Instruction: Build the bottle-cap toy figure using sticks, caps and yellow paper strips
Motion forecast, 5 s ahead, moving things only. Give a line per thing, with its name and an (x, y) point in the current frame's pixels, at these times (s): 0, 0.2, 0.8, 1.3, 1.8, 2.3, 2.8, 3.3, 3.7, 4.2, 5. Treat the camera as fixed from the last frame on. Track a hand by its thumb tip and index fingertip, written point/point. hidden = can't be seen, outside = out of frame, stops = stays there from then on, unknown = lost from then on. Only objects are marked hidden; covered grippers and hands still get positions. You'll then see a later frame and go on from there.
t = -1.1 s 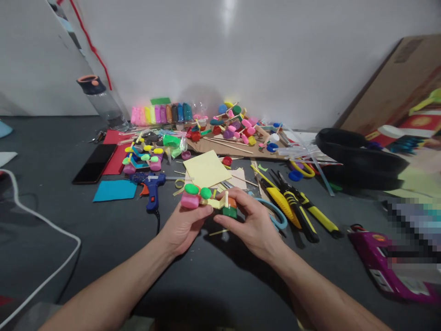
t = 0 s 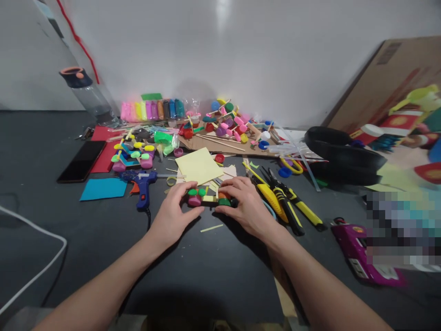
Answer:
bottle-cap toy figure with sticks and yellow strip: (209, 198) (209, 198) (207, 199) (206, 199) (208, 198) (208, 198) (216, 214) (215, 209) stops
small piece of green clay: hidden hidden (164, 229) (164, 229) (164, 229) (164, 229) (164, 229) (164, 229) (164, 229) (165, 229) (227, 231)
left hand: (202, 205)/(199, 186) (200, 203)/(202, 187) (210, 220)/(215, 204) (206, 219)/(214, 205) (199, 201)/(196, 182) (197, 204)/(193, 198) (204, 219)/(204, 216) (186, 190)/(188, 187) (174, 179)/(175, 179) (172, 234)/(166, 230) (229, 234)/(230, 223)
right hand: (214, 208)/(217, 196) (215, 211)/(217, 193) (218, 206)/(219, 200) (217, 206)/(219, 202) (221, 206)/(222, 196) (222, 204)/(222, 189) (229, 195)/(218, 192) (236, 185)/(231, 185) (239, 194)/(239, 200) (240, 197)/(239, 203) (232, 233)/(232, 231)

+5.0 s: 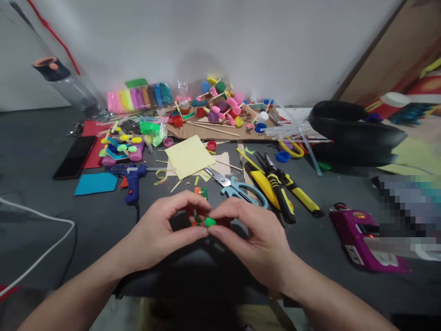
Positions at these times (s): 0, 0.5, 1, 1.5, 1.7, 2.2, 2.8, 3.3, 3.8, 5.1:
small piece of green clay: (209, 222) (201, 218) (201, 220) (201, 221) (201, 220) (199, 221) (196, 220) (199, 219) (202, 216) (200, 215)
left hand: (209, 225)/(212, 214) (201, 221)/(204, 215) (204, 219)/(205, 217) (202, 218)/(207, 223) (201, 219)/(204, 229) (201, 219)/(202, 230) (202, 219)/(199, 233) (201, 219)/(199, 231) (196, 216)/(200, 216) (197, 215)/(200, 213)
right hand: (209, 225)/(209, 223) (205, 222)/(200, 217) (205, 223)/(201, 217) (202, 226)/(198, 216) (202, 226)/(197, 215) (200, 225)/(196, 216) (198, 225)/(193, 217) (200, 224)/(196, 214) (206, 217)/(200, 212) (204, 216)/(197, 214)

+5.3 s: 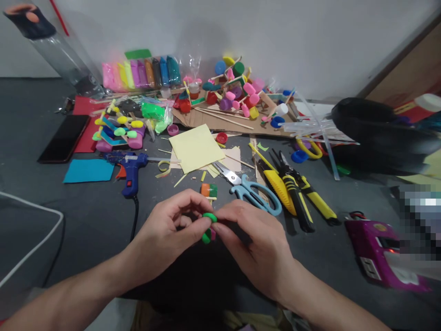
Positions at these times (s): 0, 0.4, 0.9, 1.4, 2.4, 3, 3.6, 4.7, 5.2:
left hand: (211, 216)/(211, 213) (213, 217)/(210, 216) (209, 217)/(211, 217) (209, 215)/(213, 221) (207, 216)/(212, 214) (210, 220)/(212, 215) (210, 218)/(213, 226) (207, 217)/(213, 211) (207, 214)/(214, 217)

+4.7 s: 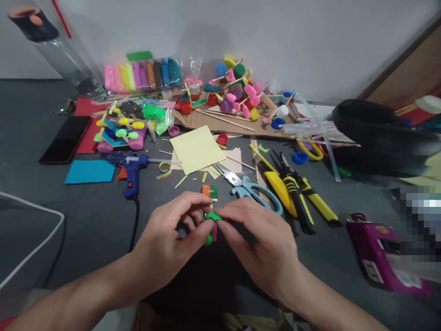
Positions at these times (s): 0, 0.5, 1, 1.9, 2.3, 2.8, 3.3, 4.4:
small piece of green clay: (213, 217) (211, 216) (211, 214) (210, 214) (209, 214) (211, 214) (207, 210) (208, 210)
left hand: (208, 218)/(214, 212) (208, 216)/(215, 218) (211, 217)/(215, 215) (211, 212)/(216, 215) (208, 212)/(216, 217) (209, 211)/(220, 219) (213, 208)/(219, 211) (209, 206)/(217, 215)
right hand: (220, 220)/(213, 218) (220, 221)/(213, 218) (221, 218)/(215, 215) (223, 223)/(208, 209) (222, 221)/(207, 206) (222, 221)/(208, 206) (211, 232)/(205, 194) (195, 249)/(207, 187)

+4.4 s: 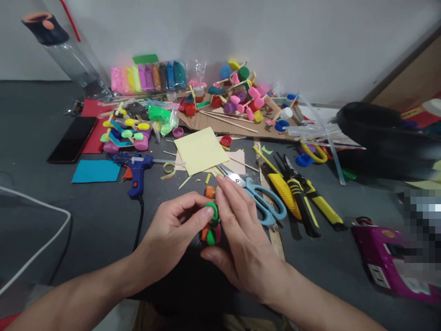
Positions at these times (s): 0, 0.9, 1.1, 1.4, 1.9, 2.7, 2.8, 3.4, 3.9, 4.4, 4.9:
small piece of green clay: (213, 211) (217, 216) (217, 215) (217, 218) (217, 222) (214, 215) (214, 214) (217, 216) (219, 218) (219, 223) (216, 217)
left hand: (214, 208)/(222, 216) (220, 211)/(230, 219) (220, 212)/(228, 217) (219, 213)/(230, 221) (221, 220)/(223, 227) (219, 209)/(218, 222) (219, 209)/(217, 222) (219, 210)/(220, 224) (220, 216)/(221, 225) (221, 217)/(214, 234) (222, 211)/(220, 216)
right hand: (200, 250)/(212, 188) (219, 225)/(215, 206) (222, 222)/(216, 205) (218, 226)/(214, 207) (219, 230)/(206, 206) (211, 228)/(205, 190) (210, 228)/(205, 191) (221, 222)/(211, 196) (223, 222)/(204, 202) (226, 235)/(206, 201) (216, 230)/(206, 198)

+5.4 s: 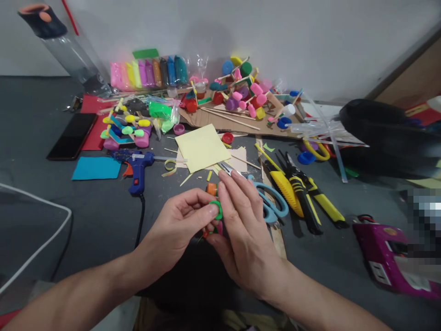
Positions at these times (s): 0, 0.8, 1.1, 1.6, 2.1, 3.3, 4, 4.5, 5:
small piece of green clay: (216, 210) (213, 205) (210, 203) (208, 202) (209, 203) (216, 211) (215, 214) (213, 212) (213, 208)
left hand: (223, 204)/(220, 212) (217, 200)/(213, 210) (217, 198)/(211, 207) (216, 197)/(211, 204) (214, 198)/(210, 207) (220, 204)/(220, 212) (219, 210)/(215, 221) (216, 210)/(215, 218) (219, 203)/(217, 214)
right hand: (209, 230)/(212, 184) (201, 236)/(210, 188) (198, 231)/(206, 193) (201, 228)/(206, 190) (198, 234)/(207, 189) (217, 217)/(212, 195) (215, 225)/(206, 197) (212, 226)/(206, 192) (210, 227)/(208, 188)

